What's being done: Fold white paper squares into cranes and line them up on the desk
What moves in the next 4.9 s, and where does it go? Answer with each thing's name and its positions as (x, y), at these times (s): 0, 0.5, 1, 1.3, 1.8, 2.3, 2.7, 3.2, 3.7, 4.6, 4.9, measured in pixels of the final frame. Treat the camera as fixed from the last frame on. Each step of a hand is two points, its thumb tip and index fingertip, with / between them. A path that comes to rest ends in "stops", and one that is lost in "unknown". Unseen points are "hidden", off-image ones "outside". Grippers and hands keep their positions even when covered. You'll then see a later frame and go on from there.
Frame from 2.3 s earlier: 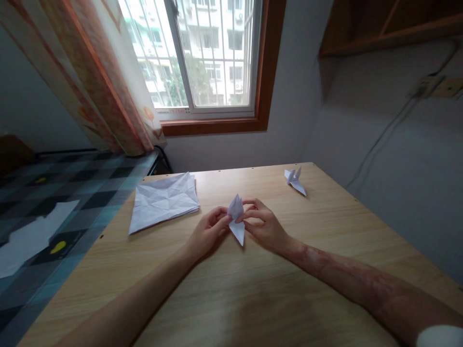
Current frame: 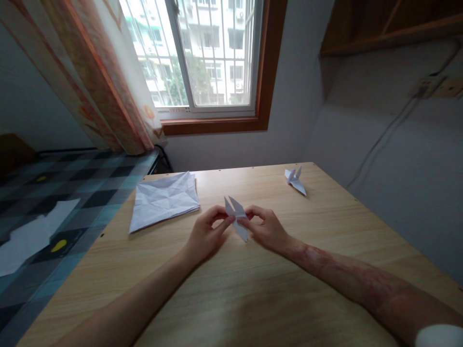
white paper crane: (237, 217) (237, 217) (236, 220) (237, 220) (234, 226) stops
left hand: (236, 219)/(234, 216) (238, 219)/(237, 223) (239, 222)/(239, 223) (238, 220)/(239, 225) (238, 219)/(233, 231) (240, 222)/(232, 235) (240, 224)/(232, 237) (238, 220)/(229, 233) stops
right hand: (238, 220)/(238, 221) (236, 227)/(243, 229) (238, 224)/(237, 231) (239, 221)/(240, 231) (249, 208)/(248, 205) (249, 212)/(250, 206) (250, 215)/(252, 211) (247, 211)/(251, 211) (247, 210)/(249, 215) (249, 207)/(255, 219) (249, 205)/(256, 219)

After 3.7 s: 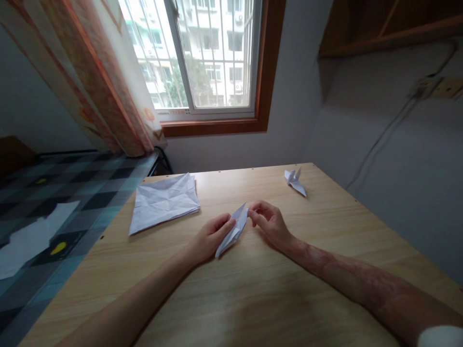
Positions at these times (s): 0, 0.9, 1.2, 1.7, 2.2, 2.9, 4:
white paper crane: (234, 229) (235, 230) (235, 230) (231, 221) (236, 213) (238, 211) (246, 192)
left hand: (238, 221)/(230, 234) (240, 222)/(230, 235) (239, 221)/(230, 234) (230, 211)/(231, 225) (232, 214)/(233, 215) (235, 218)/(235, 217) (223, 216)/(225, 206)
right hand: (247, 211)/(249, 217) (249, 208)/(255, 221) (249, 206)/(256, 221) (233, 234)/(236, 229) (240, 217)/(240, 222) (246, 210)/(246, 212) (264, 189)/(258, 192)

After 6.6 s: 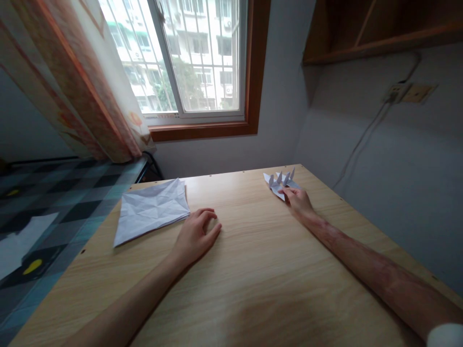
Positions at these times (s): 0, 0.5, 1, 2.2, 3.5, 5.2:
creased white paper square: (151, 209) (151, 209) (151, 209) (151, 209) (156, 199) (233, 217)
left hand: (219, 225)/(218, 220) (219, 225)/(218, 220) (219, 225)/(219, 220) (219, 225)/(218, 221) (161, 208)/(154, 210) (210, 219)/(207, 227)
right hand: (282, 188)/(278, 192) (287, 185)/(286, 189) (296, 186)/(298, 186) unknown

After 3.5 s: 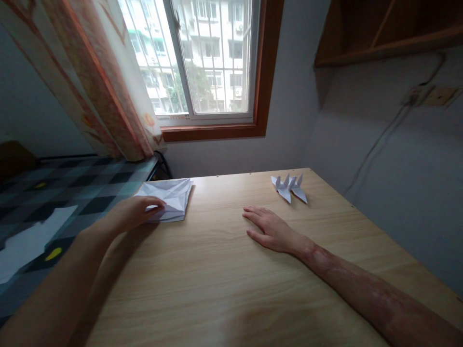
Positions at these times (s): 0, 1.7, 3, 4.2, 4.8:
creased white paper square: (166, 197) (239, 219) (235, 219) (239, 225) (236, 226)
left hand: (169, 206)/(163, 207) (216, 220)/(213, 227) (224, 231)/(223, 226) (232, 247)/(242, 231) (232, 243)/(241, 224)
right hand: (249, 232)/(241, 217) (261, 234)/(257, 226) (251, 232)/(245, 219) (252, 227)/(247, 213) (250, 241)/(235, 227)

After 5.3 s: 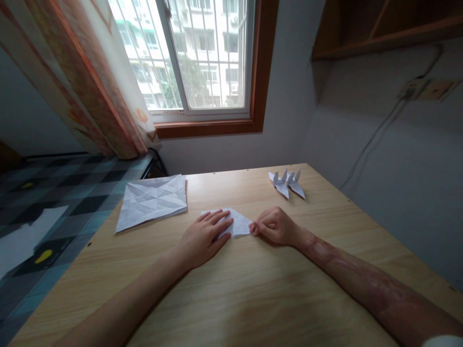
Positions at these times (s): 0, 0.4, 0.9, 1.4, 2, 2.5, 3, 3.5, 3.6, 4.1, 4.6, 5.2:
creased white paper square: (234, 224) (233, 223) (232, 226) (233, 218) (245, 218) (243, 224) (236, 231) (236, 228) (236, 227) (236, 221) (238, 227) (239, 229)
left hand: (228, 235)/(235, 222) (228, 236)/(240, 232) (229, 247)/(230, 247) (228, 244)/(228, 245) (228, 220)/(218, 233) (231, 238)/(240, 230) (230, 242)/(238, 228) (231, 237)/(239, 224) (231, 235)/(237, 227) (222, 224)/(226, 218) (220, 228)/(229, 227) (228, 237)/(233, 233)
right hand: (252, 225)/(255, 239) (258, 216)/(268, 235) (251, 226)/(238, 220) (249, 234)/(243, 225) (256, 208)/(257, 196) (253, 219)/(245, 202) (250, 242)/(238, 232) (247, 231)/(243, 232) (246, 231)/(241, 231) (248, 224)/(244, 210) (252, 224)/(241, 222) (247, 236)/(242, 225)

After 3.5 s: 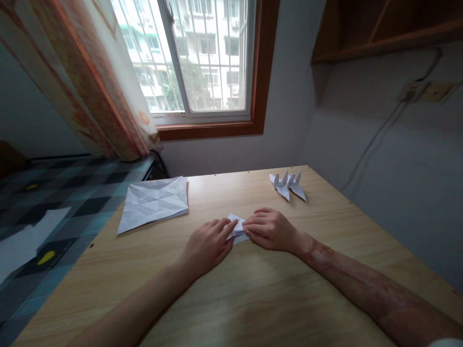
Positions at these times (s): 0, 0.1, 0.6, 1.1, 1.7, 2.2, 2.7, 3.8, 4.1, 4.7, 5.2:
left hand: (232, 238)/(240, 226) (232, 237)/(238, 228) (223, 225)/(227, 220) (221, 230)/(230, 229) (229, 239)/(234, 235) (232, 239)/(232, 236) (228, 236)/(235, 238) (228, 238)/(235, 237) (226, 235)/(236, 228) (226, 236)/(242, 221) (228, 236)/(241, 229)
right hand: (248, 233)/(243, 234) (247, 233)/(242, 233) (248, 225)/(245, 211) (253, 226)/(242, 223) (247, 238)/(243, 227) (249, 231)/(254, 234) (250, 228)/(244, 225) (249, 228)/(244, 224) (248, 235)/(237, 230) (248, 233)/(235, 228) (247, 234)/(233, 218)

